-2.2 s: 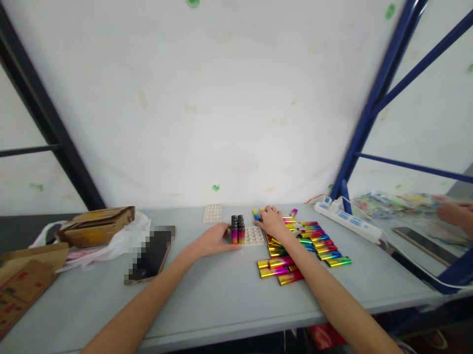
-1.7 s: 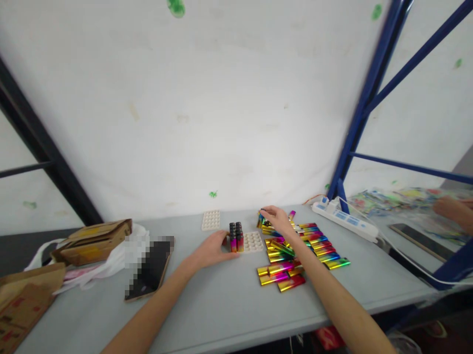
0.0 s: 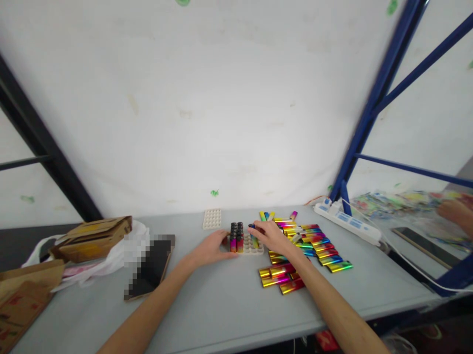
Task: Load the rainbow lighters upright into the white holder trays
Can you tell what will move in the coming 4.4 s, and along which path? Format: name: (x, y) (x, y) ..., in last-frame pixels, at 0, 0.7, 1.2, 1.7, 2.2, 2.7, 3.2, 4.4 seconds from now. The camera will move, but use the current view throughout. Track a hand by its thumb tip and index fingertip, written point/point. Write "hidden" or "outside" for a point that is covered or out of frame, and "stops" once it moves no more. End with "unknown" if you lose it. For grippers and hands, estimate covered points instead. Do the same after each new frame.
silver and gold lighter: hidden hidden hidden (272, 216) (279, 207) (268, 218) (264, 221) hidden
right hand: (248, 229)/(256, 237) (246, 233)/(247, 233) (267, 216)/(265, 218) (267, 220)/(268, 220) (276, 209)/(273, 204) (266, 209)/(262, 211) (259, 209)/(259, 224) unknown

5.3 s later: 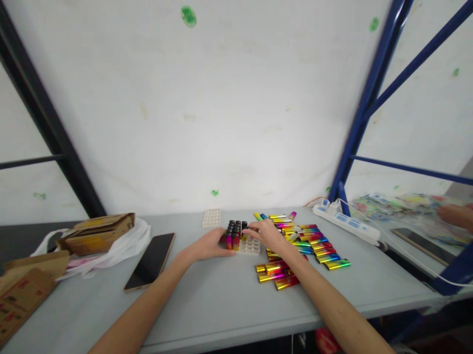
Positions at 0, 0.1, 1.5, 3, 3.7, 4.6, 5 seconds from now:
blue and gold lighter: hidden hidden (271, 228) (263, 220) (262, 222) (248, 232) (245, 238)
right hand: (242, 231)/(249, 238) (242, 231)/(248, 236) (270, 232)/(270, 232) (260, 207)/(263, 225) (258, 212)/(262, 229) (244, 228)/(249, 231) (241, 235)/(247, 239)

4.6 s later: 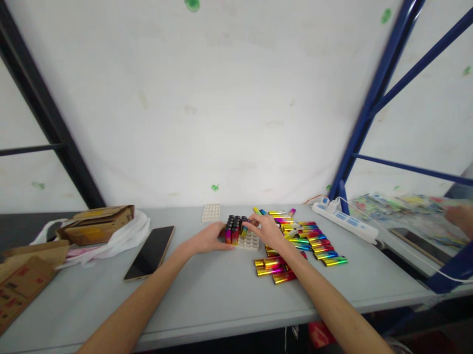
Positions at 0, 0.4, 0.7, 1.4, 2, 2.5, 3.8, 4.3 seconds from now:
silver and gold lighter: hidden hidden hidden hidden hidden (273, 219) (262, 216) (260, 220)
right hand: (244, 223)/(249, 227) (241, 230)/(246, 234) (241, 228)/(248, 232) (242, 230)/(248, 233) (270, 204)/(272, 217) (270, 222)/(271, 223) (259, 205)/(261, 223) (258, 209)/(260, 224)

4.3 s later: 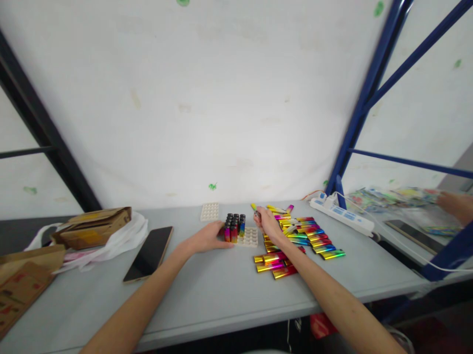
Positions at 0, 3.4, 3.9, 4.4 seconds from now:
silver and gold lighter: (258, 217) (242, 230) stops
right hand: (256, 206)/(258, 221) (257, 218)/(258, 216) (262, 216)/(259, 211) (259, 206)/(260, 205)

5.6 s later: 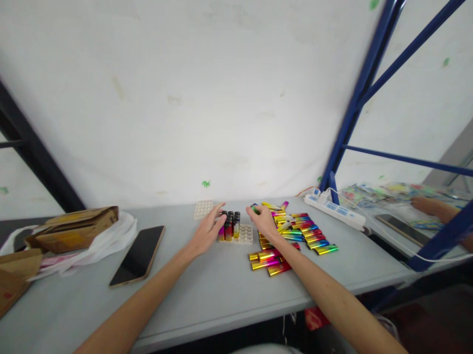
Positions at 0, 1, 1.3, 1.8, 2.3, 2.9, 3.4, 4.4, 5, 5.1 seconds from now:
green and gold lighter: (256, 209) (247, 209) (242, 224) (235, 231) stops
blue and gold lighter: hidden hidden (258, 208) (258, 208) (258, 208) (258, 213) (255, 209) (255, 210) (252, 208) (247, 209)
left hand: (225, 215)/(225, 204) (235, 239)/(227, 206) (234, 241)/(226, 205) (234, 242)/(226, 206) (234, 241)/(226, 207) (231, 242)/(227, 207) (226, 241)/(219, 204) (228, 243)/(225, 223) stops
right hand: (247, 207)/(254, 218) (244, 210)/(245, 217) (241, 220)/(253, 229) (235, 231)/(248, 234) (261, 211)/(261, 209) (264, 214)/(263, 208) (253, 212)/(252, 208) (248, 209)/(253, 219) (245, 206)/(246, 215) (243, 209)/(242, 216)

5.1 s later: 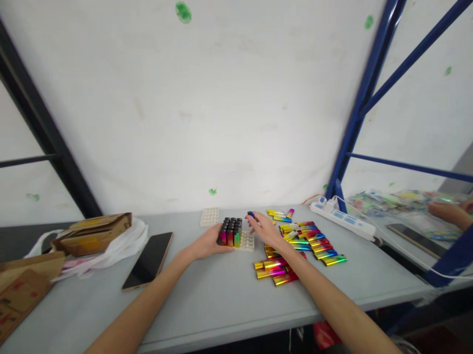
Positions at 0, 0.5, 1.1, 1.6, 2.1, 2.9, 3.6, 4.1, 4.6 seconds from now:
blue and gold lighter: (253, 216) (245, 225) (245, 225) (245, 225) (245, 225) (245, 225) (245, 225) hidden hidden
magenta and gold lighter: hidden hidden (267, 229) (263, 222) (261, 220) (259, 216) (247, 229) stops
right hand: (248, 217)/(248, 223) (246, 227)/(248, 229) (260, 221)/(257, 222) (263, 224)/(262, 223) unknown

